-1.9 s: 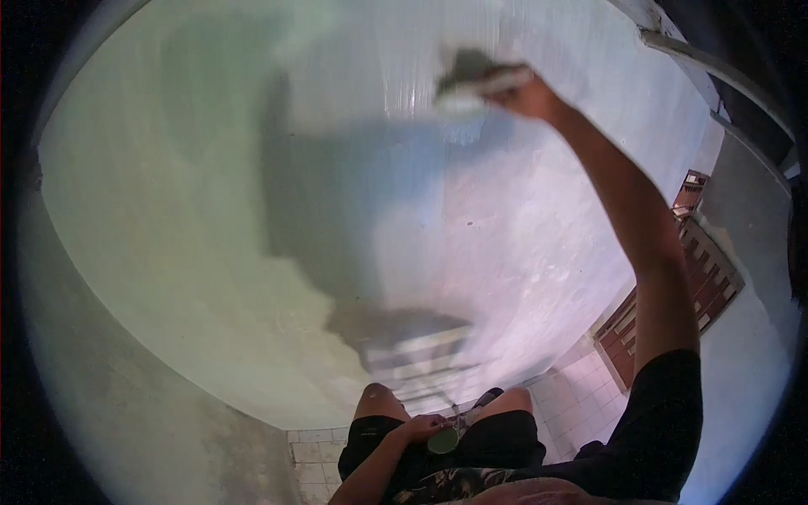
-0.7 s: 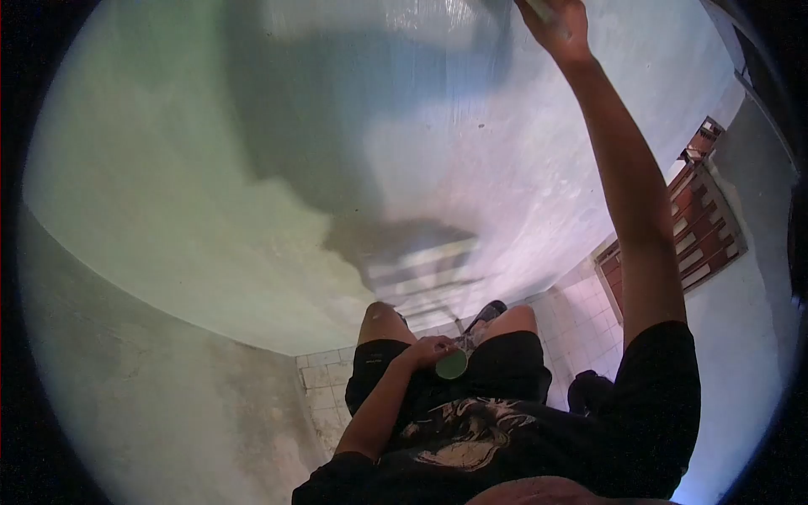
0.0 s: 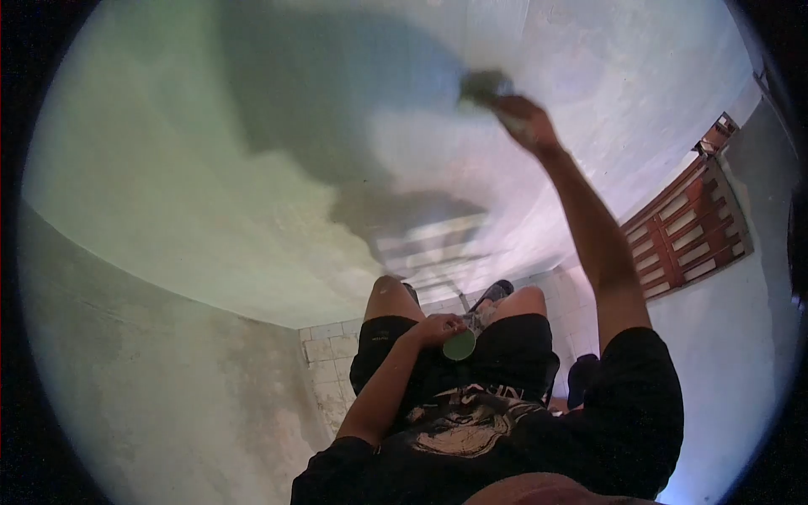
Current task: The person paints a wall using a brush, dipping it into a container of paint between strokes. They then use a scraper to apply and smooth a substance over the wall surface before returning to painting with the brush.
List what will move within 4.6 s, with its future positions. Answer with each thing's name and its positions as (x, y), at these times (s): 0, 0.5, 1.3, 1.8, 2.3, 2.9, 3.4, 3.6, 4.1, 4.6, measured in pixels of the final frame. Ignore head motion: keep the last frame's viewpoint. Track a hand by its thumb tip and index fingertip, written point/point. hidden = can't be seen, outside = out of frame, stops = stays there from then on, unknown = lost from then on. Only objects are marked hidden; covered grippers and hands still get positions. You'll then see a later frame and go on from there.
paint brush: (492, 101) (479, 170) (477, 172) (518, 99) (472, 184) (491, 131) outside outside (477, 142) (483, 112)
right hand: (499, 116)/(493, 107) (484, 183)/(480, 172) (484, 182)/(478, 171) (515, 97)/(511, 87) (484, 192)/(474, 183) (499, 150)/(492, 141) outside outside (489, 144)/(482, 139) (492, 133)/(482, 117)

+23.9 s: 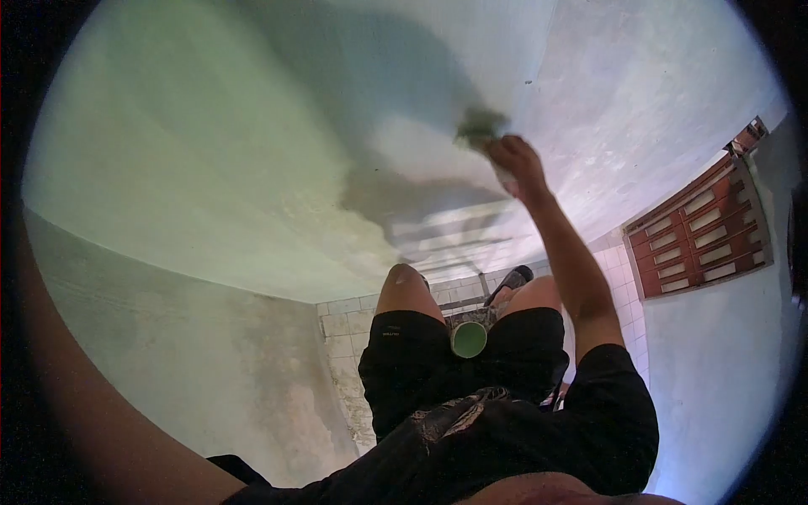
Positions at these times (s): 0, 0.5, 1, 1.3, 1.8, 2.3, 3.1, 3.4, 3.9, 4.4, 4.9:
paint brush: hidden hidden hidden (509, 283) (493, 286) (520, 264) (570, 35) outside hidden (546, 46) hidden

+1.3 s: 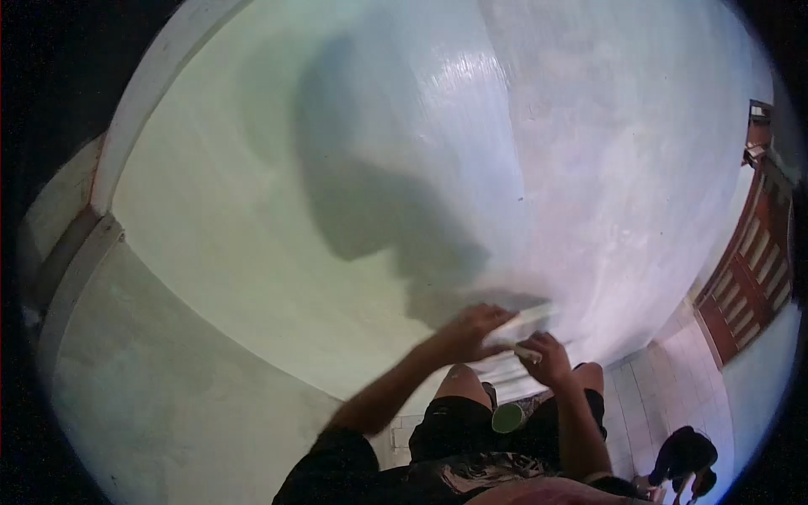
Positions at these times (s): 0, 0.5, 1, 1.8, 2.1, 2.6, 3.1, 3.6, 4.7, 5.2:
paint brush: (518, 350) (510, 356) (540, 341) (499, 162) (462, 70) outside (495, 174) hidden outside (497, 202)
left hand: (506, 348)/(514, 312) (505, 360)/(513, 348) (536, 348)/(539, 340) outside (452, 79)/(471, 62) outside (487, 182)/(497, 162) outside outside (482, 209)/(490, 199)
right hand: (523, 354)/(523, 344) (519, 358)/(519, 351) (567, 338)/(571, 334) (571, 332)/(573, 329) (578, 174)/(584, 152) (551, 88)/(553, 61) unknown

